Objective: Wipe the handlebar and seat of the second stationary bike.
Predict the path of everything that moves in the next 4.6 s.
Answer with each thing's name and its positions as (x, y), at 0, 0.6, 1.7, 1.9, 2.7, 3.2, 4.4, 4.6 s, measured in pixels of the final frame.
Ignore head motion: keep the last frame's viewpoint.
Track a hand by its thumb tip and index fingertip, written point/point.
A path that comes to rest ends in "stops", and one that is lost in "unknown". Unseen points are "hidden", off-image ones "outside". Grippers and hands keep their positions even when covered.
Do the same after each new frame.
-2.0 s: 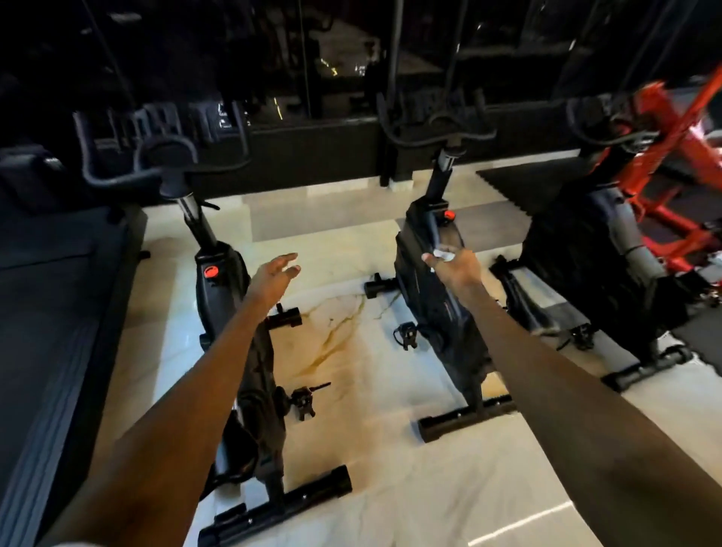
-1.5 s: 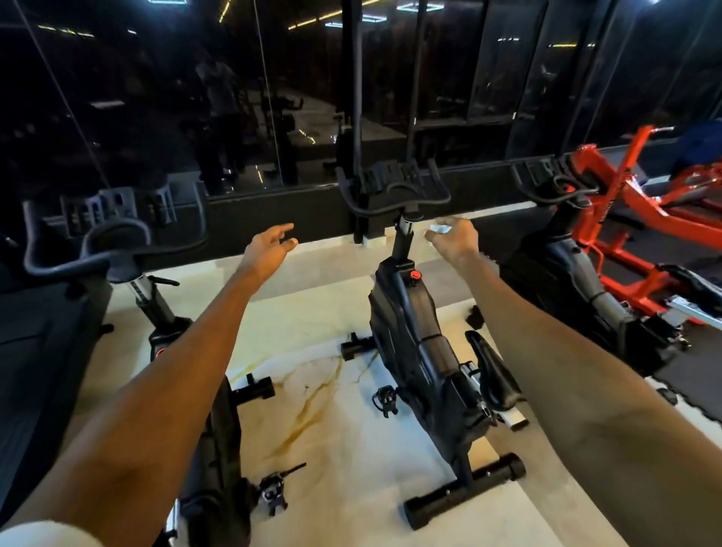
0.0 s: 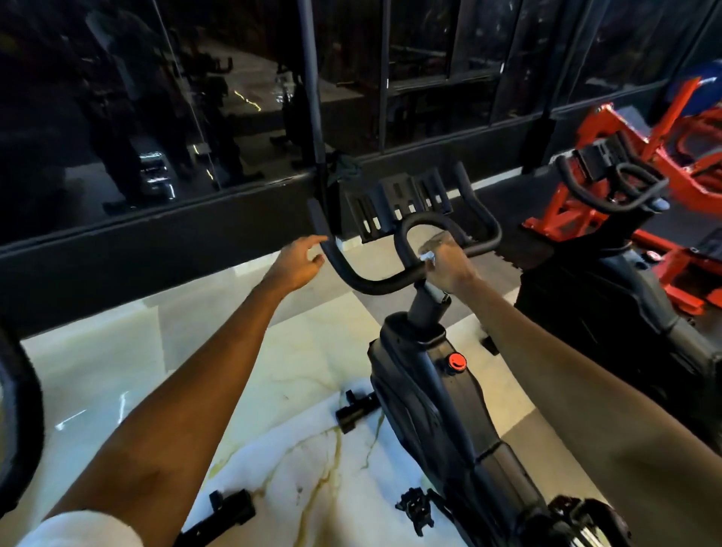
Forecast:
small white wipe: (426, 256) (413, 272) (397, 271) (404, 266) (388, 273) (374, 276) (345, 258) (340, 252)
left hand: (321, 260)/(326, 242) (351, 275)/(358, 268) (354, 279)/(360, 271) (354, 280)/(360, 272) (348, 277)/(357, 269) (337, 273)/(351, 260) (310, 214)/(326, 210) (308, 207)/(323, 202)
right hand: (429, 266)/(426, 256) (411, 273)/(404, 268) (399, 276)/(401, 267) (401, 276)/(405, 268) (384, 283)/(390, 271) (369, 285)/(378, 276) (339, 264)/(347, 259) (334, 258)/(341, 254)

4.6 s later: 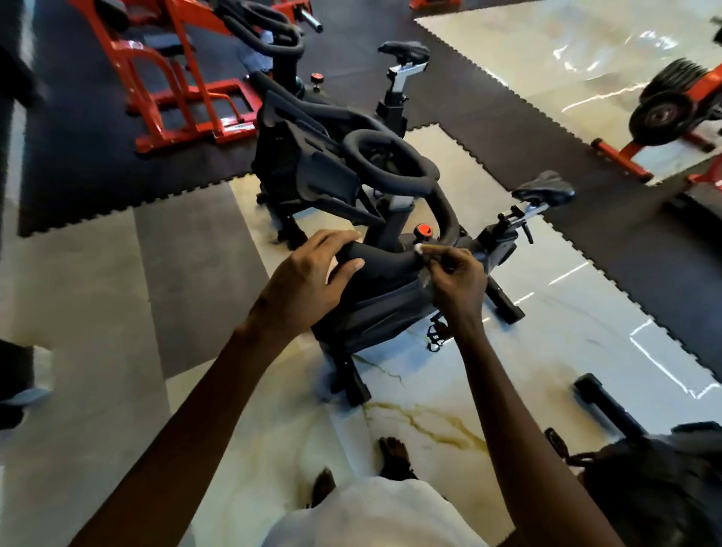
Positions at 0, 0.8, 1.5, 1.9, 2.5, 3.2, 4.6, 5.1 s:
small white wipe: (420, 248) (427, 242) (408, 255) (414, 250) (390, 253) (378, 257) (377, 245) (415, 253)
left hand: (355, 261)/(352, 234) (343, 263)/(344, 233) (351, 257)/(356, 236) (342, 261)/(342, 235) (339, 263)/(337, 236) (341, 264)/(335, 237) (355, 265)/(331, 243) (391, 268)/(372, 244)
right hand: (429, 257)/(425, 247) (434, 261)/(433, 245) (404, 275)/(408, 259) (414, 266)/(415, 251) (391, 261)/(390, 249) (388, 266)/(386, 253) (396, 260)/(383, 247) (428, 256)/(414, 252)

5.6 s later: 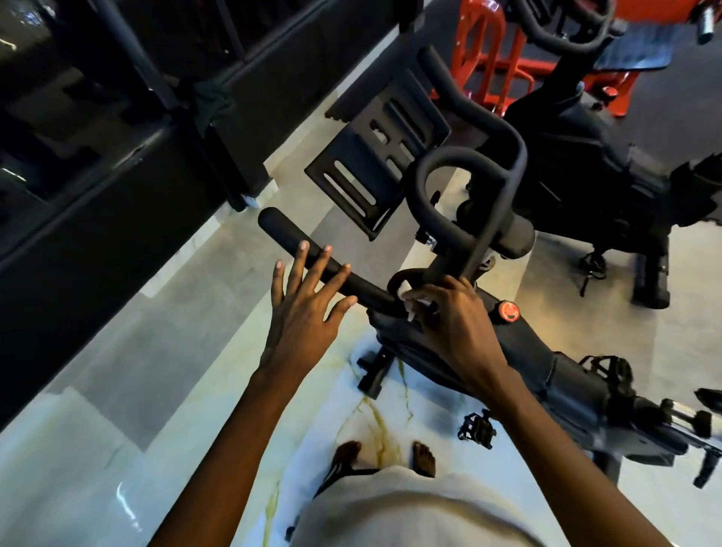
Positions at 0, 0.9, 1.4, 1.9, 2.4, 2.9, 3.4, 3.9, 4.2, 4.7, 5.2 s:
small white wipe: (407, 305) (456, 279) (459, 270) (470, 253) (473, 243) (467, 235) (455, 227) (462, 237) (431, 204) (422, 191) (423, 165)
left hand: (349, 295)/(341, 264) (430, 311)/(422, 289) (445, 299)/(432, 283) (445, 299)/(432, 280) (464, 281)/(445, 264) (467, 277)/(445, 264) (468, 275)/(447, 265) (469, 277)/(446, 264) (469, 277)/(449, 260) (482, 252)/(441, 247) (461, 224)/(419, 214)
right hand: (416, 306)/(406, 296) (468, 297)/(458, 279) (471, 289)/(465, 272) (486, 260)/(478, 245) (486, 245)/(473, 240) (468, 234)/(454, 234) (458, 231)/(446, 233) (466, 235)/(454, 233) (438, 203)/(427, 199) (429, 189)/(418, 185) (427, 168)/(418, 160)

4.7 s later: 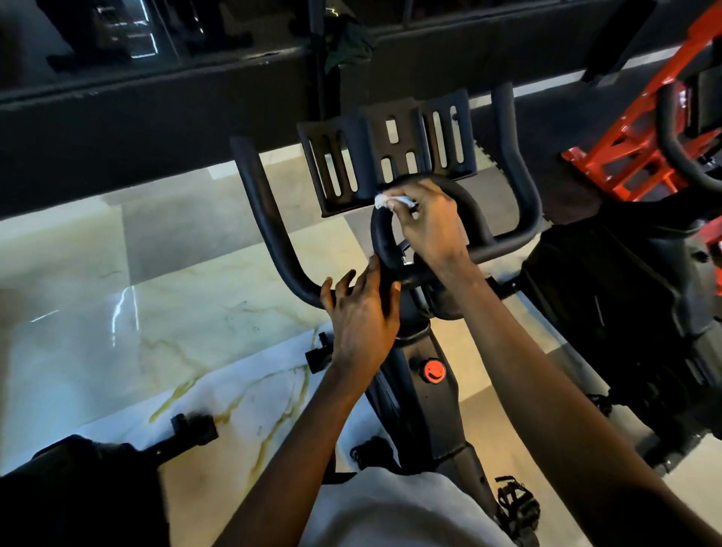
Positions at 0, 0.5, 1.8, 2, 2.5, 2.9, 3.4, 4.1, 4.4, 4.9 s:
small white wipe: (388, 201) (404, 179) (449, 175) (432, 178) (460, 193) (482, 239) (457, 254) (425, 272) (502, 244) (496, 232)
left hand: (394, 283)/(373, 260) (398, 250)/(370, 218) (406, 247)/(379, 207) (417, 253)/(387, 213) (435, 276)/(398, 226) (432, 280)/(402, 231) (411, 293)/(399, 235) (400, 292)/(398, 237) (424, 281)/(416, 250) (458, 268)/(453, 240)
right hand: (394, 202)/(390, 193) (405, 183)/(404, 171) (442, 179)/(443, 179) (430, 182)/(430, 174) (461, 192)/(458, 192) (484, 241)/(481, 243) (449, 261)/(445, 250) (423, 275)/(415, 263) (503, 249)/(496, 236) (496, 234)/(489, 225)

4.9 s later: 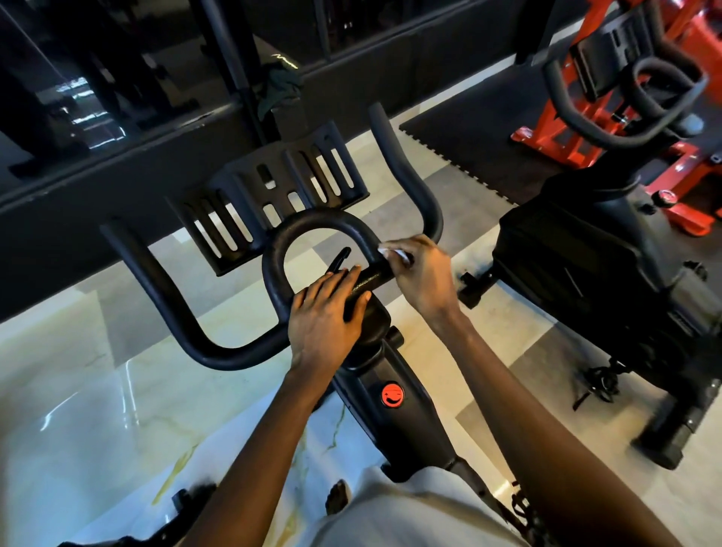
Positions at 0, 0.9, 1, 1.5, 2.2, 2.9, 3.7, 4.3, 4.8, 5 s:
small white wipe: (389, 250) (435, 228) (433, 235) (439, 202) (435, 203) (418, 184) (404, 182) (393, 140) (379, 117) (375, 115)
left hand: (359, 295)/(350, 268) (401, 266)/(391, 245) (403, 265)/(393, 244) (419, 257)/(409, 230) (400, 241)/(366, 203) (373, 208)/(357, 180) (362, 162)/(335, 112) stops
right hand: (389, 253)/(382, 245) (434, 238)/(429, 229) (436, 246)/(429, 236) (446, 211)/(442, 204) (435, 205)/(434, 200) (420, 188)/(419, 182) (409, 184)/(399, 180) (402, 138)/(394, 132) (387, 117)/(381, 114) (385, 120)/(379, 116)

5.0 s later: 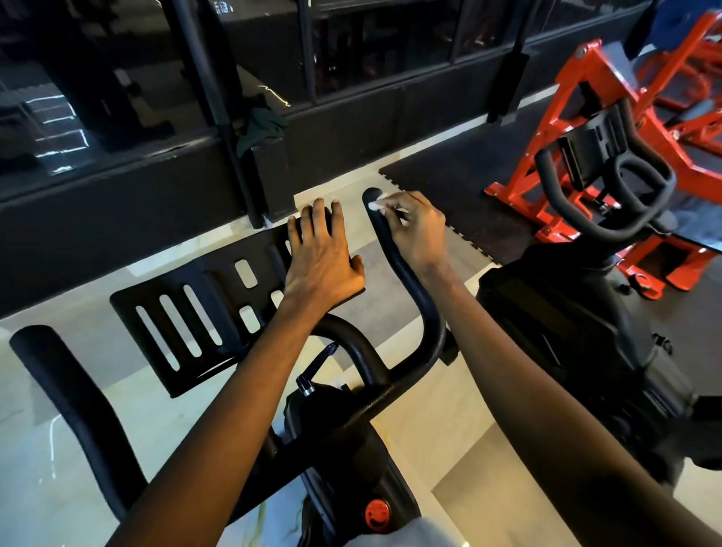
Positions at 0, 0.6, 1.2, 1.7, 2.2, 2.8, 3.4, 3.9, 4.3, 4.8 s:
small white wipe: (376, 205) (382, 225) (421, 303) (404, 370) (369, 425) (335, 475) (293, 424) (288, 416) (209, 368) (141, 320)
left hand: (358, 260)/(332, 202) (354, 257)/(336, 204) (365, 340)/(357, 318) (351, 425)/(339, 389) (296, 469)/(285, 429) (287, 485)/(271, 438) (263, 500)/(233, 443) (252, 507)/(236, 440) (74, 398)/(74, 367) (86, 322)/(97, 298)
right hand: (386, 212)/(379, 206) (390, 236)/(383, 226) (435, 307)/(417, 304) (411, 373)/(405, 362) (373, 444)/(373, 435) (347, 496)/(338, 490) (306, 413)/(301, 412) (295, 406)/(297, 408) (205, 372)/(217, 361) (138, 326)/(145, 323)

